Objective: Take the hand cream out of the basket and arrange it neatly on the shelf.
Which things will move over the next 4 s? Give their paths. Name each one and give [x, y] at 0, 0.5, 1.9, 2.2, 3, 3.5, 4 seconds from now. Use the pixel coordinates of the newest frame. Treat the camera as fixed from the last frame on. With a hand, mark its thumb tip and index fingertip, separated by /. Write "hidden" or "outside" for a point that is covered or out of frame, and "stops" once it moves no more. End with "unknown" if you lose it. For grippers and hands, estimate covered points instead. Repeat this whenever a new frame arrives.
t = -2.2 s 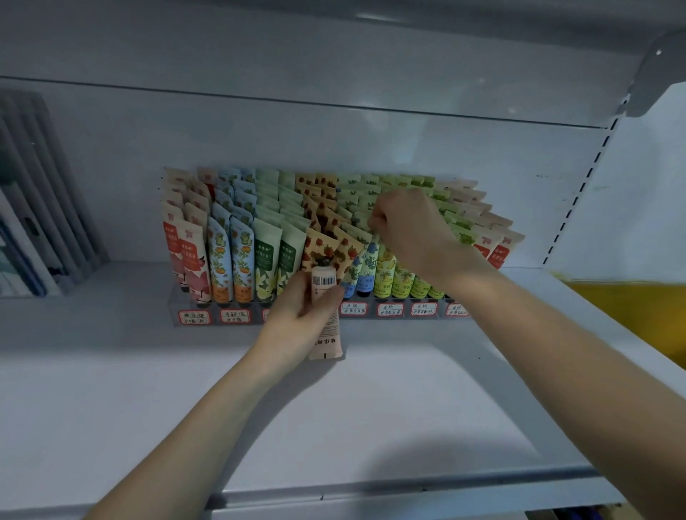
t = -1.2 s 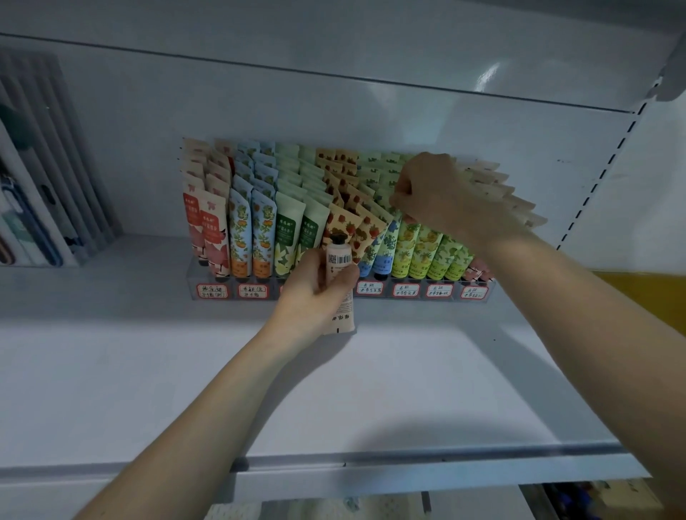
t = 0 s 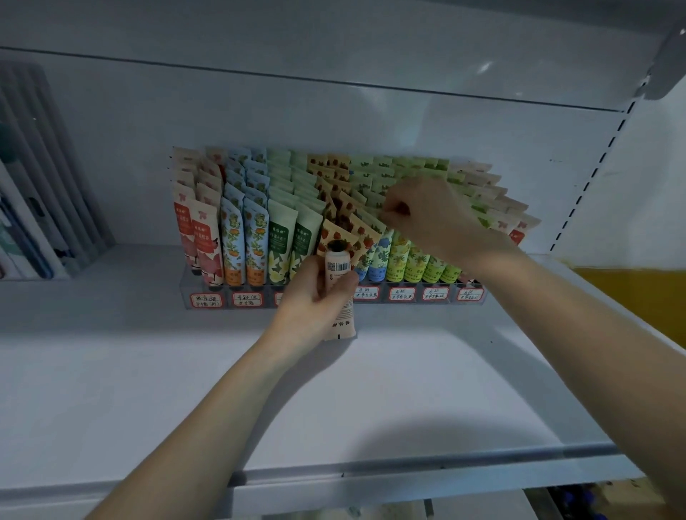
pink hand cream tube: [339, 293] [337, 293] [336, 293] [332, 290] [296, 294] stops
left hand: [355, 269]/[350, 262] [352, 268]/[349, 264] [351, 267]/[345, 263] [344, 265]/[341, 264] [308, 265]/[305, 261] [302, 268]/[298, 261] [306, 270]/[303, 262]
right hand: [383, 204]/[386, 214] [385, 204]/[393, 213] [367, 216]/[360, 219] [362, 195]/[346, 202] [355, 216]/[356, 229] [343, 208]/[345, 222] [339, 208]/[342, 217]

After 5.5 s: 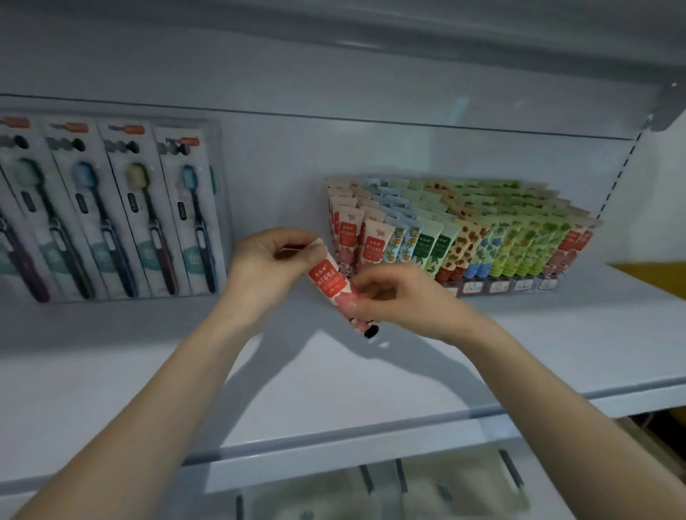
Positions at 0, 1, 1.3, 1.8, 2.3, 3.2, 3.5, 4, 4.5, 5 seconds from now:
pink hand cream tube: [339, 289] [351, 252] stops
left hand: [322, 246]/[323, 241] [334, 333]/[311, 328] [331, 334]/[315, 327] [333, 333]/[312, 331] [330, 331]/[315, 319] [350, 250]/[348, 238] [348, 251]/[346, 240] [341, 242]/[343, 235] [332, 228]/[338, 221] [332, 232]/[337, 226]
right hand: [341, 304]/[345, 302] [353, 242]/[362, 247] [352, 229]/[360, 239] [346, 224]/[348, 223] [352, 225]/[348, 216] [377, 220]/[372, 221] [376, 223]/[371, 222] [380, 198]/[374, 201] [373, 208]/[371, 210] [368, 209]/[363, 211]

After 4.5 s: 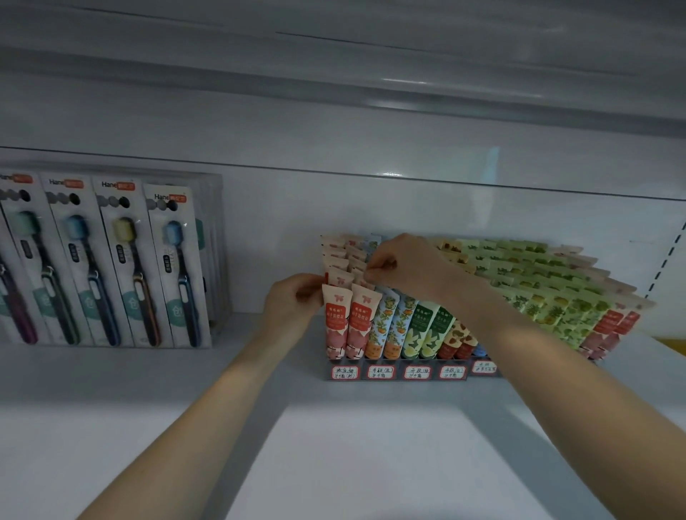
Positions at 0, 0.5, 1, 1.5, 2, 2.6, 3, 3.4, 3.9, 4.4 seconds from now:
left hand: [322, 288]/[330, 280] [322, 292]/[328, 286] [319, 295]/[326, 290] [331, 310]/[330, 305] stops
right hand: [364, 272]/[364, 272] [360, 272]/[357, 272] [365, 267]/[365, 270] [362, 288]/[361, 288] [360, 281]/[360, 285] [359, 284]/[360, 282] [358, 282]/[359, 282] [358, 275]/[355, 278] [359, 280]/[355, 281] [358, 274]/[355, 273]

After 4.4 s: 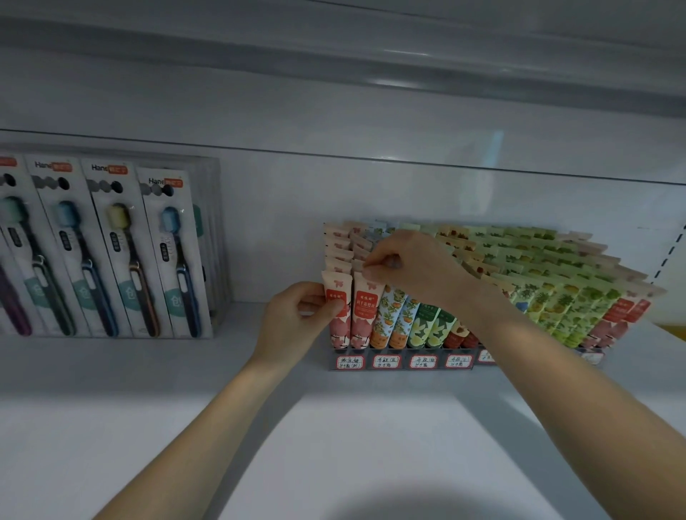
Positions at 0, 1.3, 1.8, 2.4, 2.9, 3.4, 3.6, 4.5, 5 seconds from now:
left hand: [340, 301]/[337, 295] [319, 257]/[326, 261] [329, 261]/[332, 250] [327, 241]/[328, 234] [319, 234]/[328, 230] [327, 234]/[329, 232] [326, 235]/[330, 228] [321, 225]/[327, 223] [323, 224]/[328, 222]
right hand: [364, 263]/[360, 262] [367, 253]/[363, 254] [362, 258]/[358, 259] [364, 234]/[368, 241] [360, 232]/[365, 234] [359, 231]/[350, 232] [358, 231]/[350, 231] [357, 218]/[356, 219] [361, 215]/[355, 214]

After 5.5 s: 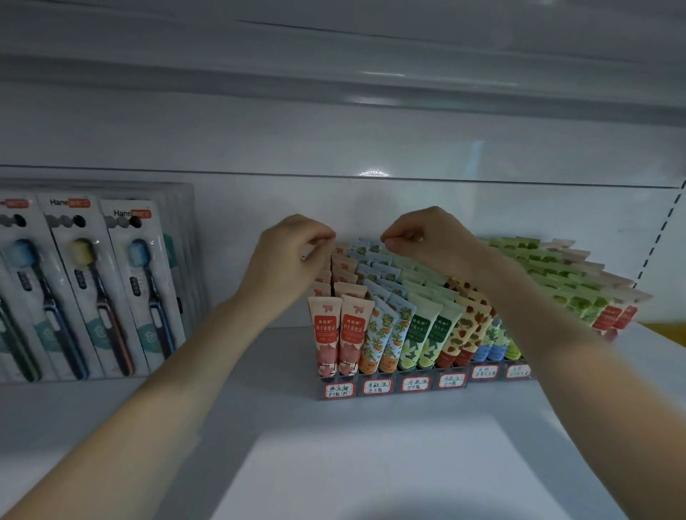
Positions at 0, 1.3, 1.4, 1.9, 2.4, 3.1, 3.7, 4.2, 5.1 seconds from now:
pink hand cream tube: [326, 335] [326, 335] [326, 335] [326, 335] [326, 335] [321, 353] [321, 350] [319, 347] [316, 348]
pink hand cream tube: [349, 291] [349, 291] [349, 291] [349, 291] [349, 291] [349, 291] [349, 291] [354, 428] [350, 278]
blue hand cream tube with orange flowers: [377, 336] [374, 336] [375, 336] [373, 332] [373, 332] [358, 339] [363, 342] [344, 368] [344, 368]
left hand: [332, 240]/[335, 236] [394, 312]/[382, 302] [394, 299]/[378, 293] [303, 249]/[310, 246] [323, 278]/[321, 274] [333, 301]/[334, 288] [333, 299]/[330, 293] [329, 303]/[331, 288] [320, 303]/[326, 292]
right hand: [385, 238]/[378, 238] [394, 284]/[390, 286] [392, 278]/[388, 278] [371, 276]/[365, 276] [371, 277]/[367, 277] [358, 335]/[373, 349] [372, 294]/[371, 289] [376, 420]/[346, 403] [353, 262]/[362, 276]

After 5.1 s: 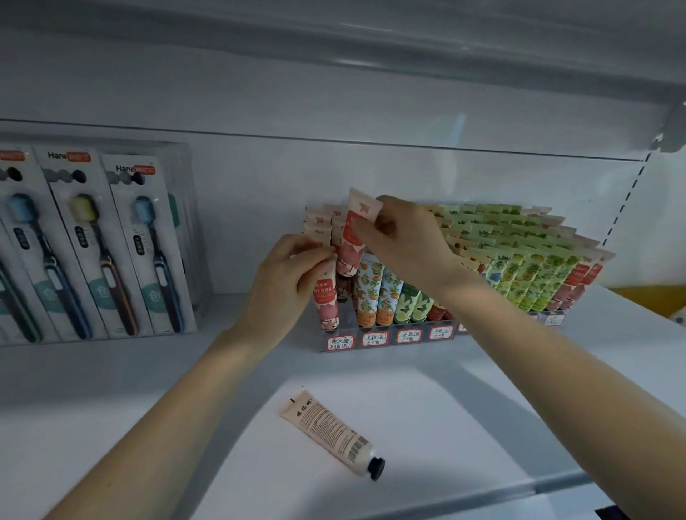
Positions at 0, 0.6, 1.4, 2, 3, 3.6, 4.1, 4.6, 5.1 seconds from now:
pink hand cream tube: [332, 432] [332, 432] [332, 432] [350, 429] [349, 292] stops
pink hand cream tube: [356, 233] [349, 267] [345, 275] [345, 275] [345, 275] [345, 275] [340, 246] hidden hidden
left hand: [325, 258]/[328, 250] [325, 258]/[328, 248] [327, 258]/[326, 253] [329, 259]/[328, 256] [324, 262]/[325, 255] [331, 253]/[328, 247] [326, 261]/[319, 237] [308, 253]/[312, 247] [314, 256]/[317, 251]
right hand: [358, 218]/[365, 232] [355, 231]/[356, 237] [359, 226]/[363, 224] [310, 402]/[342, 391] [357, 250]/[356, 261] [353, 249]/[349, 253] [327, 235]/[332, 240] [327, 252]/[321, 246] [330, 249]/[327, 250]

